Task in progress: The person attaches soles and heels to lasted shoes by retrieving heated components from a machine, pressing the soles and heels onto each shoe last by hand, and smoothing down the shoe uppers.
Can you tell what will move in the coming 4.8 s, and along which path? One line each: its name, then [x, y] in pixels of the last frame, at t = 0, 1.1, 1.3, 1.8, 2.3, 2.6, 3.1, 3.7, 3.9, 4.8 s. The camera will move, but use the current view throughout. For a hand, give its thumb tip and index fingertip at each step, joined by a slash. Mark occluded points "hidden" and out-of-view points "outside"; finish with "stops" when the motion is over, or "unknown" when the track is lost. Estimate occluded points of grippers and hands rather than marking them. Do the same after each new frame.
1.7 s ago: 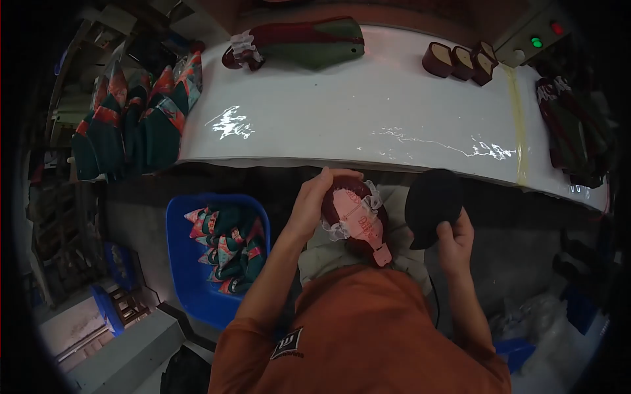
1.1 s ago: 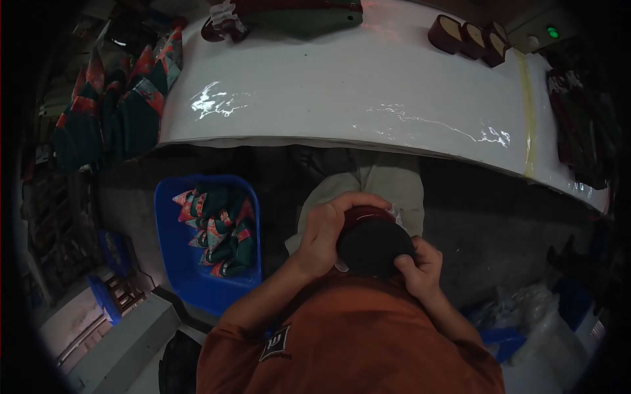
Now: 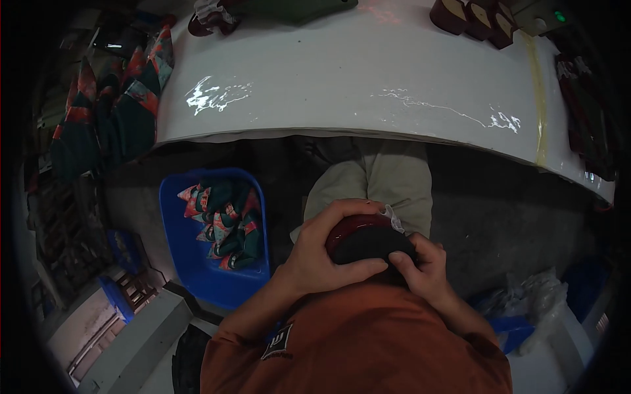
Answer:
burgundy shoe on green last: [360, 225] [357, 218] [346, 212] [345, 208] [340, 197] [339, 199] [336, 195] [335, 214] [326, 222] [356, 157]
black shoe sole: [373, 250] [337, 242] [332, 233] [328, 224] [326, 213] [323, 214] [322, 210] [320, 229] [316, 240] [358, 201]
left hand: [378, 251]/[377, 209] [327, 235]/[316, 203] [299, 219]/[294, 195] [291, 208]/[290, 189] [283, 198]/[284, 183] [275, 198]/[282, 187] [282, 195]/[284, 182] [286, 222]/[283, 197] [286, 242]/[287, 213] [363, 214]/[335, 169]
right hand: [390, 254]/[401, 257] [361, 251]/[374, 244] [377, 250]/[386, 245] [372, 232]/[383, 233] [367, 222]/[382, 212] [363, 241]/[377, 204] [356, 237]/[369, 203] [363, 236]/[368, 219] [362, 237]/[364, 223] [378, 206]/[384, 170]

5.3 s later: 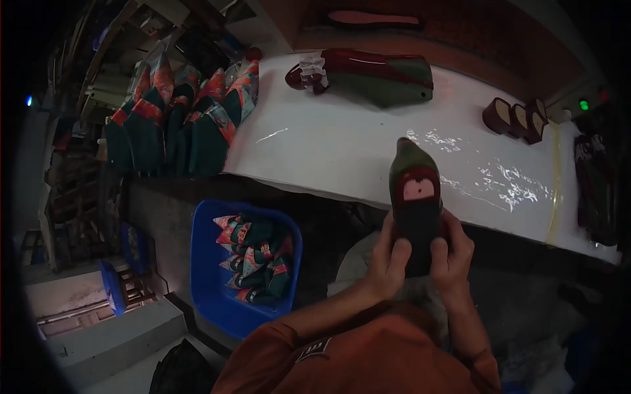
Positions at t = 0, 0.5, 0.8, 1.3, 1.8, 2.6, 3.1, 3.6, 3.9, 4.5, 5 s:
burgundy shoe on green last: [415, 192] [418, 281] [475, 253] [463, 253] [429, 249] [430, 259] [434, 252] [461, 273] [422, 262] [453, 265] [500, 259]
black shoe sole: [418, 231] [439, 272] [490, 227] hidden hidden hidden hidden hidden hidden hidden hidden
left hand: [406, 243]/[398, 204] [393, 267]/[399, 239] [435, 233]/[441, 230] [425, 228]/[430, 235] [382, 234]/[392, 236] [390, 270]/[399, 269] [428, 244]/[419, 226] [453, 248]/[455, 243] [425, 232]/[424, 228] [427, 236]/[443, 235] [453, 240]/[458, 238]
right hand: [435, 236]/[439, 208] [449, 264]/[433, 268] [525, 267]/[525, 244] [502, 268]/[522, 255] [463, 258]/[472, 245] [460, 238]/[468, 229] [459, 243]/[465, 236] [471, 244]/[481, 234] [440, 237]/[444, 227] [483, 288]/[480, 279] [544, 248]/[547, 237]

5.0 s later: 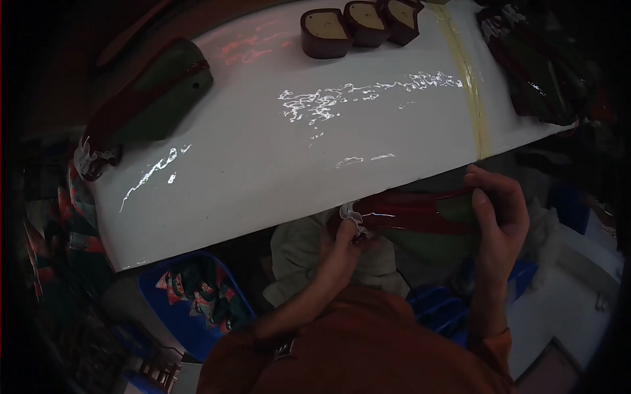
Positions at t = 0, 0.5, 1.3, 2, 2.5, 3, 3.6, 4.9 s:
burgundy shoe on green last: [414, 223] [398, 217] [287, 298] [307, 301] [310, 318] [238, 262] [251, 258] [249, 265]
black shoe sole: hidden hidden hidden hidden [284, 320] [262, 295] [275, 296] [274, 303]
left hand: [343, 218]/[354, 205] [331, 222]/[351, 218] [294, 353]/[261, 307] [320, 343]/[302, 317] [256, 325]/[279, 300] [290, 342]/[255, 279] [288, 337]/[263, 274] [287, 340]/[247, 270]
right hand: [478, 193]/[477, 175] [443, 167]/[425, 151] [323, 255]/[299, 256] [316, 253]/[305, 259] [324, 257]/[311, 254] unknown

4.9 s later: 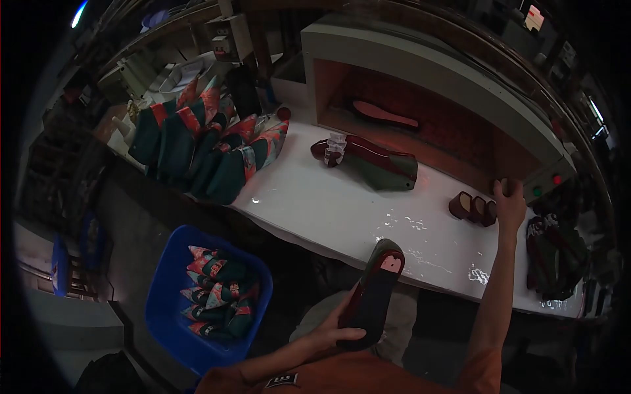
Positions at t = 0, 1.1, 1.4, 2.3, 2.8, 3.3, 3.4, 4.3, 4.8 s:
burgundy shoe on green last: [380, 276] [385, 283] [382, 285] [383, 284] [381, 285] [380, 283] [380, 282] [376, 295] [384, 291]
black shoe sole: [370, 307] [378, 312] [378, 313] [377, 322] [373, 322] [375, 320] [374, 319] hidden hidden
burgundy block heel: [507, 187] [449, 254] [419, 291] [404, 282] [400, 284] [403, 281] [401, 280] [377, 312] [380, 314]
left hand: [364, 333]/[360, 284] [371, 332]/[372, 298] [374, 334]/[371, 292] [375, 335]/[369, 292] [370, 334]/[367, 289] [370, 335]/[370, 288] [369, 335]/[369, 288] [366, 336]/[371, 294] [378, 332]/[374, 274]
right hand: [497, 186]/[508, 185] [435, 262]/[458, 236] [401, 299]/[433, 271] [391, 293]/[412, 269] [385, 305]/[408, 269] [393, 300]/[403, 261] [391, 300]/[401, 259] [369, 327]/[380, 297] [375, 332]/[388, 299]

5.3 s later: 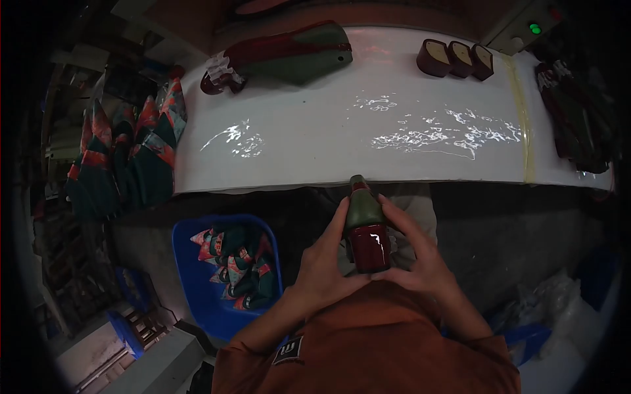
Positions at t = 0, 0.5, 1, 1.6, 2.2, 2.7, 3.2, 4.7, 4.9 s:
burgundy shoe on green last: [365, 217] [365, 217] [364, 216] [381, 214] [365, 268] [389, 268] [424, 234] [330, 283] [344, 292]
black shoe sole: hidden hidden hidden hidden hidden hidden [426, 211] [337, 251] [353, 261]
burgundy block heel: [371, 248] [370, 249] [380, 245] [408, 243] hidden hidden hidden [382, 313] [386, 325]
left hand: [375, 271]/[342, 199] [372, 268]/[341, 199] [385, 262]/[349, 197] [400, 247]/[353, 196] [351, 281]/[378, 261] [393, 296]/[395, 227] [425, 273]/[423, 199] [274, 242]/[338, 223] [292, 272]/[368, 248]
right hand: [373, 278]/[384, 207] [369, 272]/[382, 203] [386, 273]/[398, 213] [442, 224]/[421, 203] [444, 248]/[385, 227] [393, 293]/[404, 244] [421, 273]/[410, 233] [381, 326]/[378, 289] [422, 303]/[408, 255]

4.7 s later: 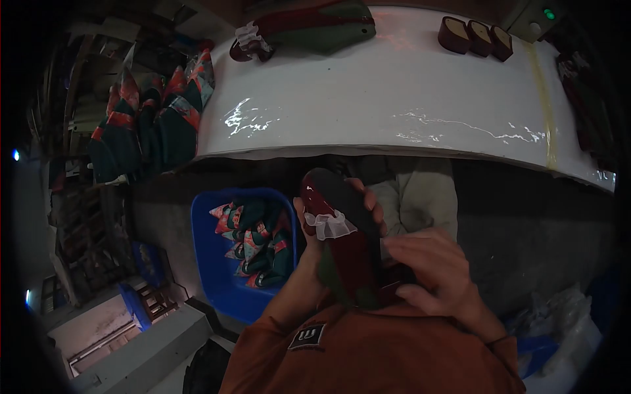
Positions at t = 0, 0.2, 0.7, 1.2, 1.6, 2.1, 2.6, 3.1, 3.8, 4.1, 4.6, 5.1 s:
burgundy shoe on green last: [343, 241] [357, 251] [388, 275] [343, 242] [322, 242] [554, 170] hidden hidden hidden hidden hidden hidden
black shoe sole: [353, 207] [369, 218] hidden hidden hidden hidden hidden hidden hidden hidden hidden hidden
burgundy block heel: [396, 281] [399, 294] [390, 271] [382, 251] [451, 246] [527, 235] hidden hidden hidden hidden hidden hidden
left hand: [289, 197]/[356, 182] [304, 224]/[386, 207] [382, 252]/[421, 212] [337, 206]/[330, 182] [279, 188]/[293, 179] [482, 183]/[472, 126] [463, 168]/[487, 126] [473, 154]/[492, 114] [472, 164]/[489, 119] [291, 83]/[273, 63] [239, 73]/[236, 72] [236, 73]/[234, 74]
right hand: [394, 295]/[393, 251] [441, 264]/[427, 213] [464, 324]/[408, 158] [367, 287]/[377, 215] [373, 314]/[367, 249] [554, 238]/[560, 205] unknown

